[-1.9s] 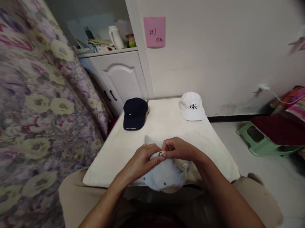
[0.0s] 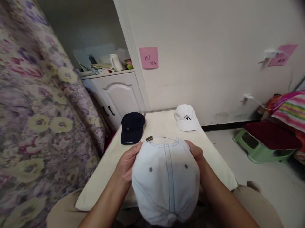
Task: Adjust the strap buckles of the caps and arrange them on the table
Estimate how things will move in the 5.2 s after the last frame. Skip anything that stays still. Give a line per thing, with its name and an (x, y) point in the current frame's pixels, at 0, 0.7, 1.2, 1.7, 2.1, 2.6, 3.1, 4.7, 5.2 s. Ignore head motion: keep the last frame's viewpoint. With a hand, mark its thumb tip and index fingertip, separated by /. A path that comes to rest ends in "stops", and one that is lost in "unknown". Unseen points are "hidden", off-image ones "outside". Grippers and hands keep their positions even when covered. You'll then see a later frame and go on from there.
light blue baseball cap: (166, 181) (167, 156) (171, 160) (172, 160) (172, 158) (171, 158) (171, 159) (168, 172) (162, 166)
left hand: (145, 146)/(150, 142) (154, 136)/(161, 135) (158, 138)/(161, 136) (154, 141)/(157, 139) (157, 143)/(161, 142) (156, 147)/(159, 144) (157, 146)/(162, 145) (156, 159)/(156, 148) (149, 154)/(149, 148)
right hand: (191, 154)/(183, 153) (180, 134)/(175, 136) (180, 140)/(177, 140) (183, 139)/(178, 139) (181, 141)/(179, 138) (193, 168)/(193, 167) (187, 161)/(187, 161) (185, 150)/(171, 146) (181, 161)/(171, 160)

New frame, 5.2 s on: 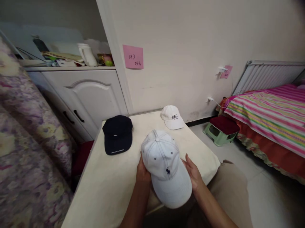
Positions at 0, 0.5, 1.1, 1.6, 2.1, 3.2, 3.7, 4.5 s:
light blue baseball cap: (165, 166) (157, 161) (151, 119) (151, 122) stops
left hand: (152, 157)/(150, 151) (142, 153)/(142, 149) (140, 146)/(144, 145) (142, 145)/(145, 145) (143, 145)/(145, 145) (125, 159)/(122, 156) (124, 159)/(121, 155) (118, 148)/(115, 147)
right hand: (183, 156)/(173, 158) (177, 171)/(174, 164) (162, 128)/(160, 123) (161, 128)/(160, 124) (162, 132)/(161, 130) (159, 147)/(159, 147) stops

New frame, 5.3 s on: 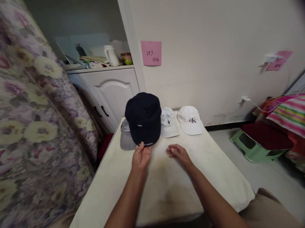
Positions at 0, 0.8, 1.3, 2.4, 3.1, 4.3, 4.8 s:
navy baseball cap: (143, 118) (187, 150) (181, 157) (189, 179) (186, 163) (189, 183) (187, 185)
left hand: (144, 142)/(140, 135) (169, 163)/(172, 158) (163, 150)/(162, 144) (164, 166)/(163, 163) (166, 146)/(164, 144) (179, 172)/(177, 175) (181, 178)/(176, 177)
right hand: (171, 149)/(170, 148) (207, 144)/(198, 140) (209, 141)/(198, 141) (223, 161)/(218, 158) (220, 147)/(220, 147) (204, 166)/(202, 164) (200, 166)/(202, 163)

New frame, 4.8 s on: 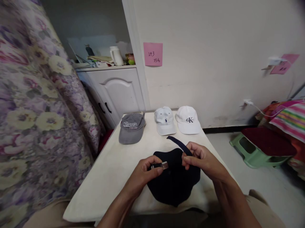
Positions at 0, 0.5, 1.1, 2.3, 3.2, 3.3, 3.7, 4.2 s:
left hand: (165, 169)/(162, 168) (163, 168)/(162, 168) (159, 166)/(157, 166) (160, 171)/(160, 172) (161, 171)/(160, 171) stops
right hand: (183, 159)/(186, 157) (180, 151)/(177, 159) (179, 152)/(175, 157) (171, 163)/(172, 169) (166, 168)/(168, 173) (166, 168)/(168, 173) (166, 169)/(169, 174) (167, 171)/(170, 176)

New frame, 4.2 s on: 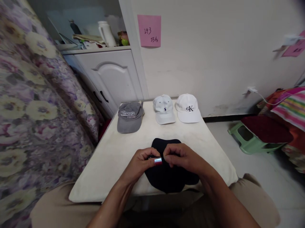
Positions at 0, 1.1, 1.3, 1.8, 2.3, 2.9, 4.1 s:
right hand: (165, 159)/(168, 164) (162, 157)/(165, 160) (163, 157)/(165, 158) (164, 157)/(166, 158) (165, 158)/(166, 158) (167, 156)/(168, 155) (159, 161)/(164, 161)

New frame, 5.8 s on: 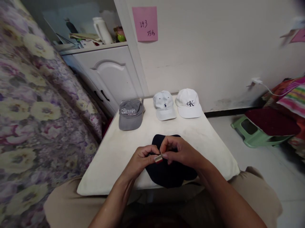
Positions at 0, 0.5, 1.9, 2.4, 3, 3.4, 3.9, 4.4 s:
left hand: (161, 157)/(159, 159) (160, 155)/(158, 157) (161, 158)/(157, 161) (162, 156)/(157, 161) (164, 159)/(158, 161) (164, 161)/(158, 164) (162, 162)/(157, 165) (162, 163)/(157, 165)
right hand: (162, 156)/(164, 153) (165, 152)/(163, 152) (165, 156)/(171, 162) (164, 156)/(169, 161) (166, 156)/(168, 160) (167, 159)/(171, 164) (168, 158)/(168, 162) (170, 160)/(171, 163)

